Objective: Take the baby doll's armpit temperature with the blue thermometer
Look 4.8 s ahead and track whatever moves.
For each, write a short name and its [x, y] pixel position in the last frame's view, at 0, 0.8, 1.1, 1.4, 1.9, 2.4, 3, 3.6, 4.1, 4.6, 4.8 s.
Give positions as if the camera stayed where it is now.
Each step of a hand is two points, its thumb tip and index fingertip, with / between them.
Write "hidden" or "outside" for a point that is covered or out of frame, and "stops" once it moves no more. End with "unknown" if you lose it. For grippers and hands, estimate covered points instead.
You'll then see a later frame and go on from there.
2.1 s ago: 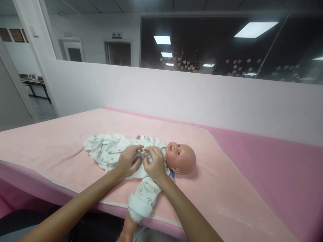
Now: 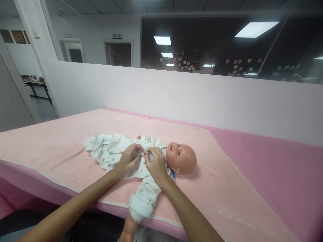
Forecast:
left hand: [140, 154]/[143, 150] [140, 152]/[142, 150] [140, 151]/[144, 150] [129, 146]/[132, 145] [128, 155]/[131, 152] [130, 154]/[133, 150] [129, 153]/[132, 150] [130, 152]/[134, 149] [130, 154]/[133, 151] [128, 151]/[131, 153] [128, 152]/[132, 151]
right hand: [147, 152]/[146, 154] [144, 155]/[143, 151] [145, 155]/[143, 151] [145, 153]/[143, 151] [132, 154]/[133, 153] [134, 152]/[134, 153] [133, 150]/[134, 153] [135, 150]/[132, 148] [135, 151]/[133, 153] stops

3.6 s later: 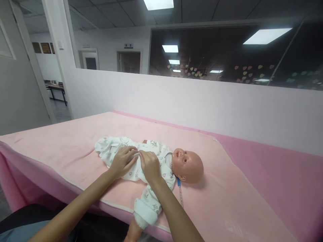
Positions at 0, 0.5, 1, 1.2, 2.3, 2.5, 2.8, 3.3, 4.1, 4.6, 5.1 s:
blue-tipped thermometer: [181, 192] [181, 192] [181, 192] [181, 192] [181, 192] [180, 194] [196, 173] [198, 144] [205, 131] [192, 143] [189, 130]
left hand: [136, 156]/[140, 153] [136, 157]/[139, 155] [134, 155]/[137, 157] [134, 156]/[138, 155] [136, 154]/[143, 153] [155, 149]/[163, 148] [164, 153]/[168, 155] stops
right hand: [141, 154]/[138, 152] [141, 155]/[138, 156] [142, 155]/[139, 157] [142, 155]/[139, 156] [180, 197]/[178, 194] [190, 202]/[186, 206] [214, 181]/[213, 192] [208, 138]/[224, 155] [202, 135]/[221, 146] [204, 127]/[219, 137] [201, 124]/[219, 132]

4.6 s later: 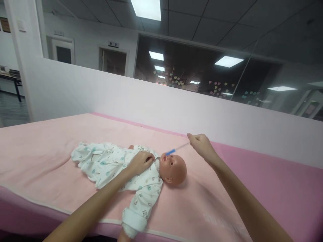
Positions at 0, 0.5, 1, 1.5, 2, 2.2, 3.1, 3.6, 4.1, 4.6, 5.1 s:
blue-tipped thermometer: [178, 148] [176, 137] [174, 145] [175, 191] [173, 197] [173, 192] stops
white patterned baby onesie: [124, 166] [124, 166] [124, 166] [124, 166] [124, 166] [124, 166] [128, 172] stops
left hand: [152, 158]/[156, 161] [152, 158]/[156, 161] [152, 159]/[155, 161] [150, 163]/[153, 162] [151, 161]/[151, 162] [151, 165]/[153, 163] [148, 162]/[151, 160] [139, 162]/[143, 159] [138, 162]/[138, 162] [138, 161]/[143, 157] [136, 166]/[140, 162]
right hand: [188, 134]/[199, 142] [186, 132]/[200, 138] [180, 135]/[194, 141] [179, 183]/[186, 198] [170, 210]/[176, 219] [164, 200]/[175, 209] [150, 164]/[147, 153] [151, 164]/[146, 155] [148, 164]/[143, 158] [147, 162]/[142, 159] [146, 164]/[140, 161]

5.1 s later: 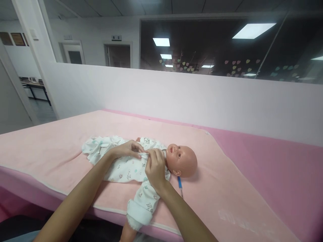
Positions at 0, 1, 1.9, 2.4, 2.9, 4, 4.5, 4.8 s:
blue-tipped thermometer: [181, 189] [181, 189] [181, 189] [181, 189] [181, 189] [181, 189] [181, 189] [164, 166]
left hand: [141, 158]/[146, 154] [142, 156]/[143, 154] [134, 145]/[135, 150] [126, 155]/[127, 156] [128, 159]/[131, 156] [122, 151]/[120, 152] [162, 151]/[162, 149] [157, 146]/[159, 147]
right hand: [151, 157]/[145, 153] [151, 158]/[144, 159] [154, 157]/[147, 156] [153, 157]/[146, 156] [153, 157]/[147, 157] [175, 199]/[175, 185] unknown

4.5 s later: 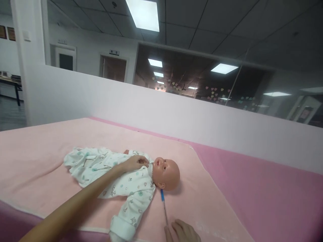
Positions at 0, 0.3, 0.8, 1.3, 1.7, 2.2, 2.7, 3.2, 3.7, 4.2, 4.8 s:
blue-tipped thermometer: [165, 208] [150, 181] [138, 159] hidden hidden hidden hidden hidden hidden hidden hidden
left hand: [149, 164]/[150, 162] [145, 159]/[147, 160] [142, 152]/[144, 149] [142, 149]/[140, 148] [141, 153]/[134, 159] stops

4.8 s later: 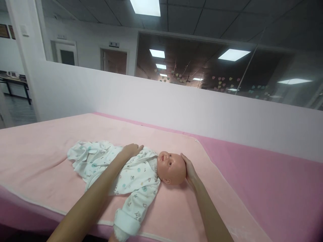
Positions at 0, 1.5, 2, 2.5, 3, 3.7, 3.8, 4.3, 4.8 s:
blue-tipped thermometer: hidden [146, 156] [143, 154] [145, 154] [147, 154] [154, 147] [158, 144] [170, 144] [158, 147]
left hand: [144, 146]/[138, 152] [148, 150]/[146, 155] [149, 146]/[149, 150] [147, 145]/[148, 147] [146, 150]/[147, 152] [147, 148]/[147, 151] [147, 144]/[147, 147] [149, 159]/[151, 156] [146, 152]/[150, 149]
right hand: [180, 153]/[174, 156] [150, 159]/[150, 162] [147, 153]/[147, 152] unknown

